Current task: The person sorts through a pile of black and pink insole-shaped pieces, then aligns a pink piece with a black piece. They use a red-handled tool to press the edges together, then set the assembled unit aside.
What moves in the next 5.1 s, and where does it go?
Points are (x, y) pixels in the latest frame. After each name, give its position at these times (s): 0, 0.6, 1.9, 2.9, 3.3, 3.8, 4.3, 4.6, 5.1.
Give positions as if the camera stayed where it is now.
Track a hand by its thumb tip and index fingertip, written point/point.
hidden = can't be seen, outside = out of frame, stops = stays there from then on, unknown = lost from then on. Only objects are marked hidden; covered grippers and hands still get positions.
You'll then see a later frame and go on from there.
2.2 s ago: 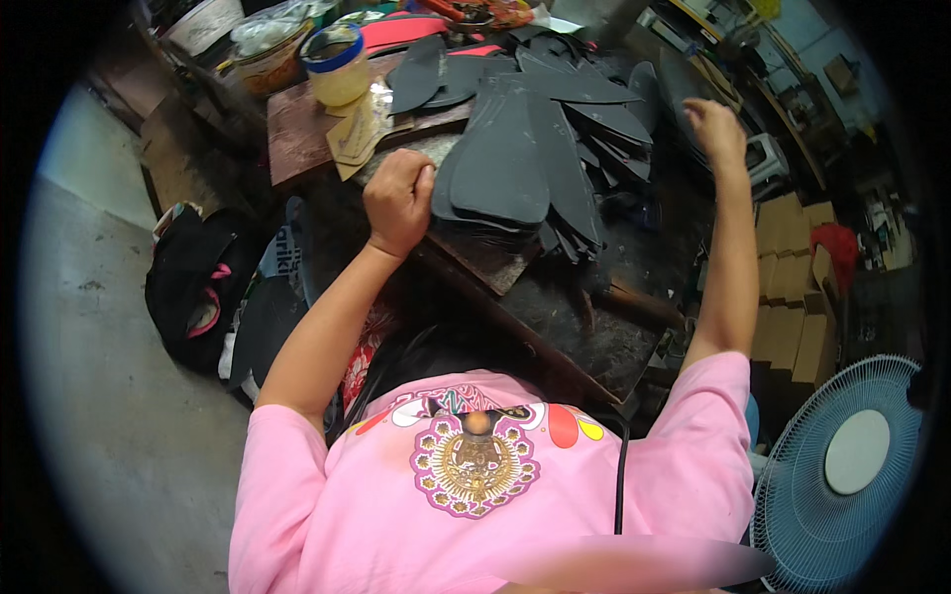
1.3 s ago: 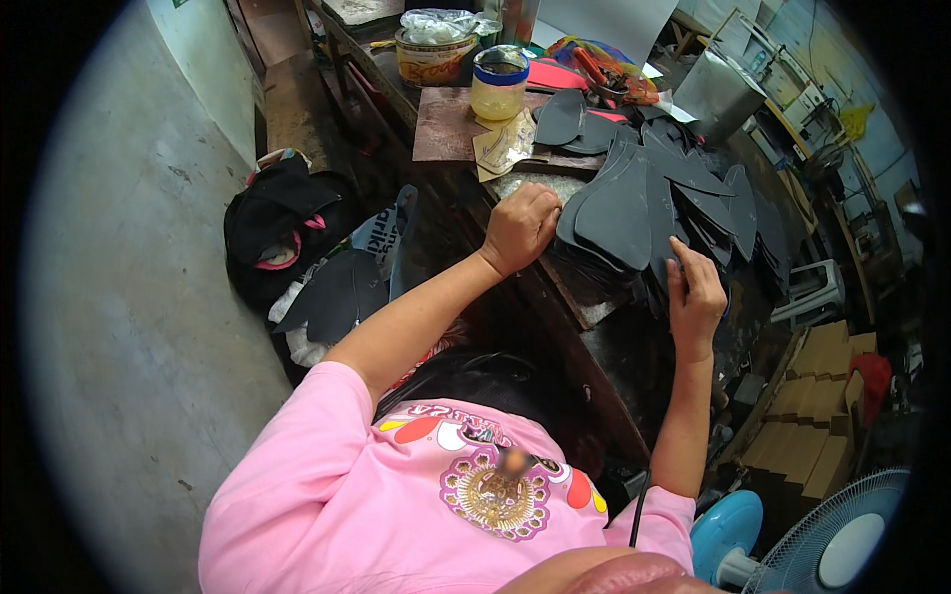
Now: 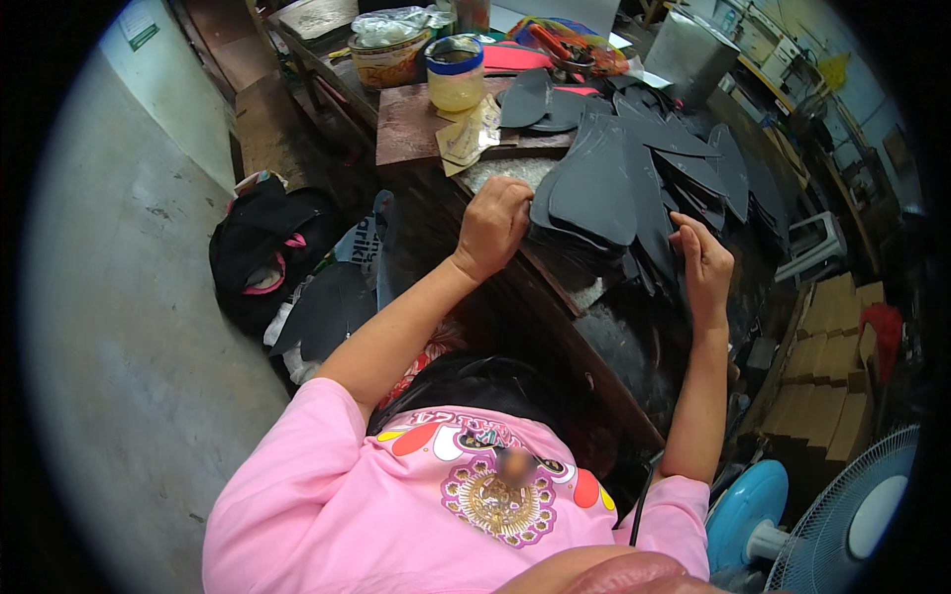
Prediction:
stack of wide black insole pieces: (588, 186) (595, 186) (623, 215) (641, 158) (617, 158) (773, 229) (772, 297) (768, 260) (763, 261)
left hand: (526, 202)/(528, 195) (588, 159)/(564, 154) (633, 204)/(593, 153) (627, 208)/(616, 134) (607, 206)/(596, 135) (620, 204)/(619, 140) (596, 236)/(598, 189) stops
right hand: (683, 225)/(677, 216) (690, 217)/(683, 211) (661, 230)/(662, 210) (584, 223)/(621, 155) (567, 235)/(618, 155) (750, 251)/(792, 211) (778, 305)/(765, 311) (776, 256)/(765, 264) (772, 256)/(775, 236)

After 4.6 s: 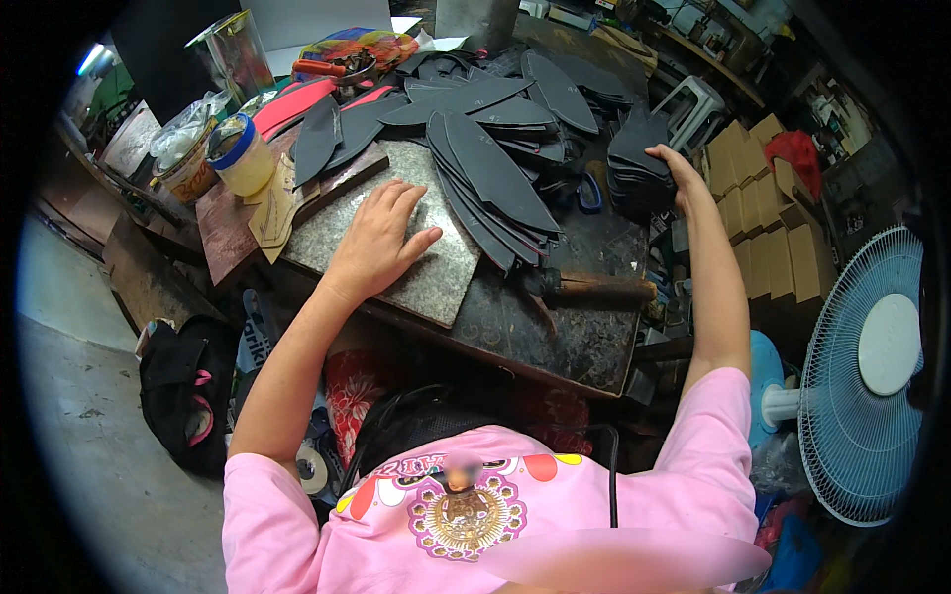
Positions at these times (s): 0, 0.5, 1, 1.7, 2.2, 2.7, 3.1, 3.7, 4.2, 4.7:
stack of black leaf-shaped pieces with pink backs: (493, 175) (493, 175) (493, 175) (452, 191) (448, 200) (477, 187) (478, 190) (386, 233) stops
small bunch of black leaf-shaped pieces: (458, 101) (458, 101) (458, 101) (458, 101) (458, 101) (458, 101) (458, 101) (458, 101) (439, 108) (457, 124)
left hand: (432, 232)/(419, 187) (434, 230)/(416, 185) (441, 231)/(421, 185) (445, 229)/(425, 192) (444, 227)/(424, 192) (468, 199)/(429, 181) (487, 175)/(436, 147) (396, 214)/(373, 168) (399, 204)/(386, 181) (397, 204)/(386, 184)
right hand: (646, 147)/(639, 159) (643, 148)/(638, 128) (622, 144)/(627, 124) (475, 206)/(482, 149) (469, 218)/(483, 152) (510, 198)/(504, 152) (515, 199)/(502, 156) (492, 239)/(481, 183) (470, 111)/(453, 72) (481, 154)/(495, 110)

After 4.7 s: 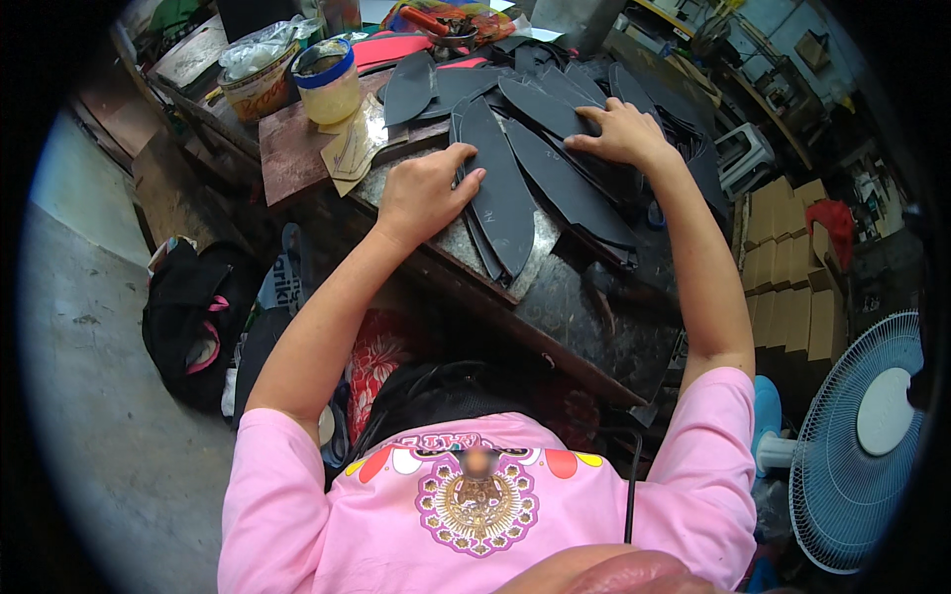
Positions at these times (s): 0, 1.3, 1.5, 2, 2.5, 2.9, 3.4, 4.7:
small bunch of black leaf-shaped pieces: (553, 113) (555, 118) (558, 124) (551, 124) (539, 121) (524, 137) (490, 163) (490, 163)
bunch of black leaf-shaped pieces: (604, 120) (604, 120) (604, 120) (604, 120) (604, 120) (586, 115) (570, 111) (574, 111)
left hand: (480, 172)/(472, 150) (480, 169)/(461, 123) (479, 169)/(462, 131) (480, 169)/(462, 136) (482, 168)/(468, 134) (479, 149)/(444, 105) (489, 163)/(468, 120) (473, 156)/(472, 113)
right hand: (564, 147)/(582, 109) (561, 151)/(567, 128) (581, 164)/(591, 128) (576, 150)/(598, 106) (583, 151)/(582, 120) (534, 140)/(547, 106) (587, 115)/(597, 92) (578, 156)/(596, 118)

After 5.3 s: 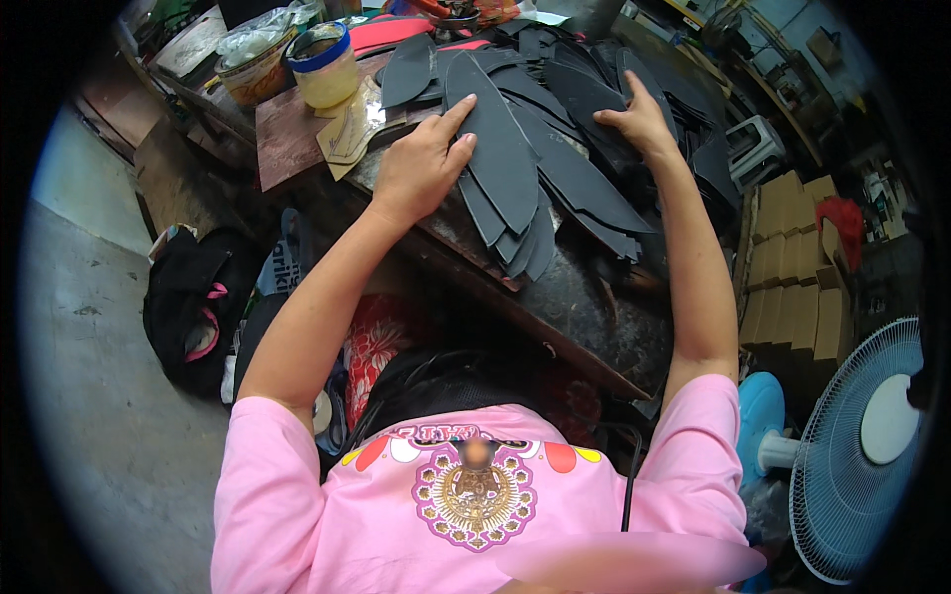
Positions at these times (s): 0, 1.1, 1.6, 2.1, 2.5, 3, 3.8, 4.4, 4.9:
pink and black leaf-shaped piece: (649, 89) (649, 89) (634, 83) (620, 70) (672, 177) (649, 208) stops
black leaf-shaped piece with pink back: (582, 171) (582, 171) (582, 171) (582, 171) (582, 171) (582, 171) (555, 148) (596, 150) (579, 163)
right hand: (591, 112)/(616, 66) (604, 119)/(625, 106) (634, 119)/(651, 95) (655, 96)/(654, 81) (717, 191)/(691, 191) (705, 218)/(698, 216) (578, 230)/(580, 175) (638, 169)/(627, 155) (633, 198)/(615, 172)

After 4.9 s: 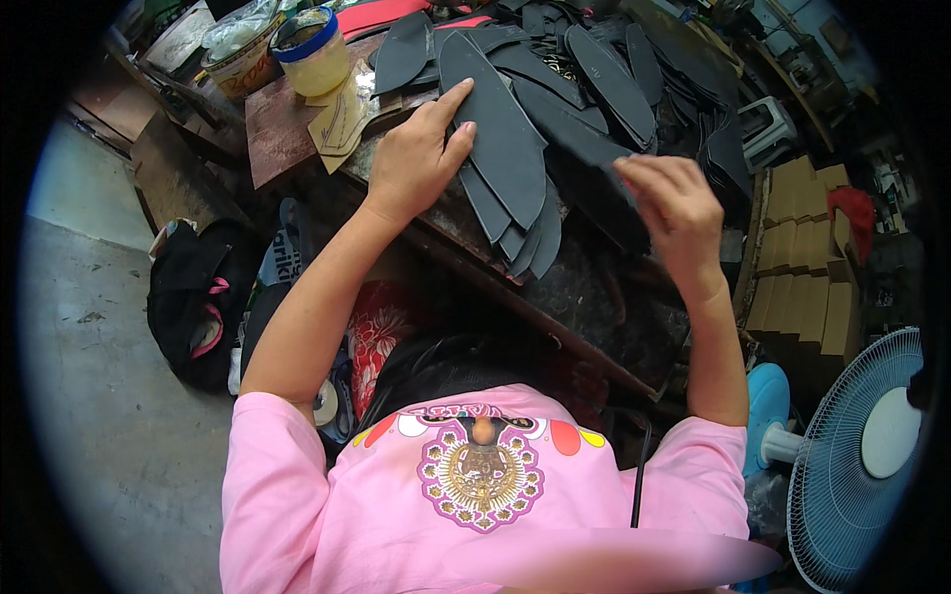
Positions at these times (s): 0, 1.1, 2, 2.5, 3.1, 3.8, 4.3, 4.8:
black leaf-shaped piece with pink back: (587, 148) (679, 18) (686, 43) hidden hidden hidden hidden hidden
thin stack of black leaf-shaped pieces: (597, 196) (597, 196) (597, 196) (597, 196) (597, 196) (597, 196) (559, 146) (633, 91)
black leaf-shaped piece with pink back: (643, 64) (643, 64) (643, 64) (645, 71) (663, 48) (685, 90) hidden hidden
right hand: (645, 186)/(626, 160) (710, 58)/(707, 33) (711, 79)/(707, 60) (643, 79)/(643, 73) (675, 70)/(677, 50) (686, 60)/(690, 38) (581, 218)/(579, 148) (649, 141)/(648, 95)

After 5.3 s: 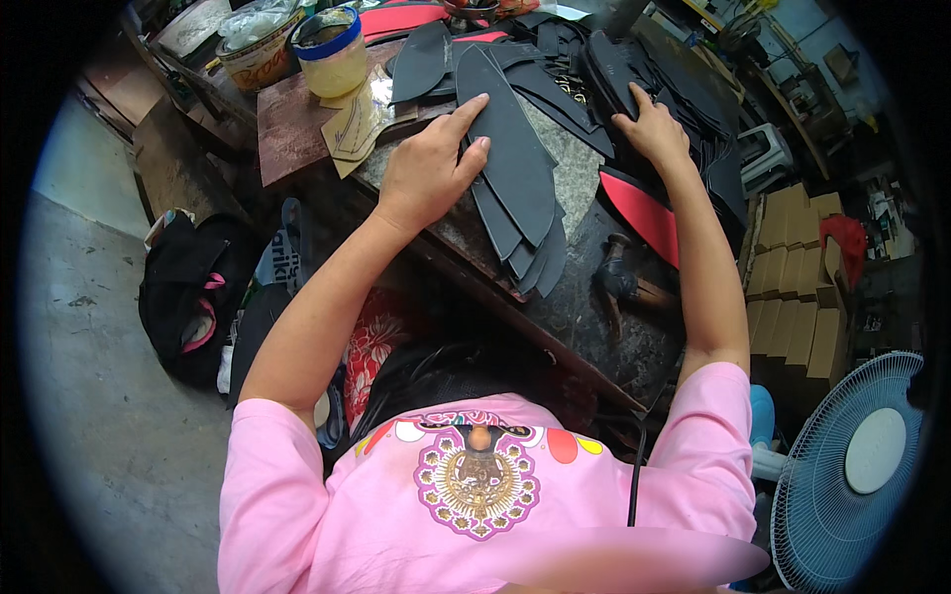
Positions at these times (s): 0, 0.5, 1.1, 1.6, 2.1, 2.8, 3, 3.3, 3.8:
stack of black leaf-shaped pieces with pink backs: (514, 193) (514, 193) (501, 187) (598, 62) (573, 64) (580, 75) stops
small bunch of black leaf-shaped pieces: (507, 147) (507, 147) (510, 131) (612, 31) (575, 45) hidden hidden hidden (589, 59)
thin stack of black leaf-shaped pieces: (612, 77) (633, 88) stops
left hand: (486, 142)/(483, 96) (486, 141)/(481, 96) (493, 142)/(483, 94) (498, 140)/(472, 86) (486, 133)/(469, 95) (460, 128)/(457, 117) (448, 174)/(453, 158) (446, 196)/(452, 184) (449, 204)/(453, 190)
right hand: (614, 118)/(633, 86) (577, 128)/(592, 91) (506, 154)/(516, 121) (604, 55)/(616, 30) (577, 73)/(594, 37) (500, 232)/(499, 190) stops

